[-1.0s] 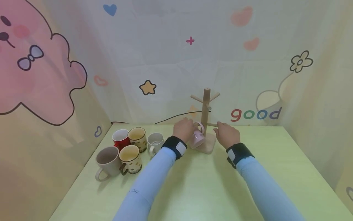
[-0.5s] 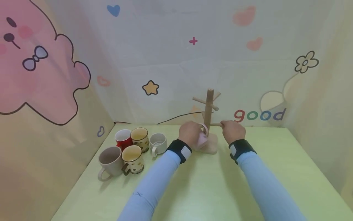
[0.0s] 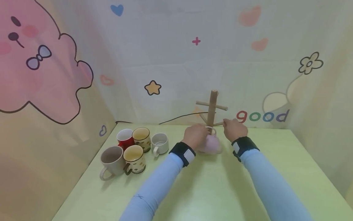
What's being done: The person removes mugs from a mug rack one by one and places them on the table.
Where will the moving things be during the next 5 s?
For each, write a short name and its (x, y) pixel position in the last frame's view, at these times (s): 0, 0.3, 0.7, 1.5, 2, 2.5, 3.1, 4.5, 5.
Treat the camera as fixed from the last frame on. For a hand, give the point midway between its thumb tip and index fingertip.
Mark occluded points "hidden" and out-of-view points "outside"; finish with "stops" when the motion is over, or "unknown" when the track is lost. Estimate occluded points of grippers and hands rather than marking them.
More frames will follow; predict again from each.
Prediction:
pink mug: (211, 143) (205, 142) (200, 141) (208, 143) (213, 143) (213, 142) (213, 142) (213, 142) (221, 140)
left hand: (207, 133) (201, 129) (194, 125) (197, 122) (197, 124) (197, 125) (192, 135) (189, 157) (192, 153)
right hand: (223, 123) (215, 126) (204, 132) (214, 133) (219, 128) (222, 130) (226, 140) (214, 142) (219, 140)

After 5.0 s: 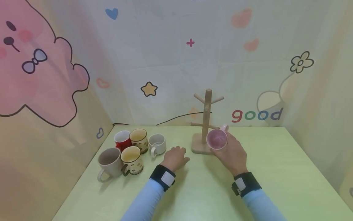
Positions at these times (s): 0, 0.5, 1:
pink mug: (217, 139) (218, 151) (208, 177)
left hand: (189, 153) (197, 147) (203, 162)
right hand: (215, 139) (218, 144) (207, 165)

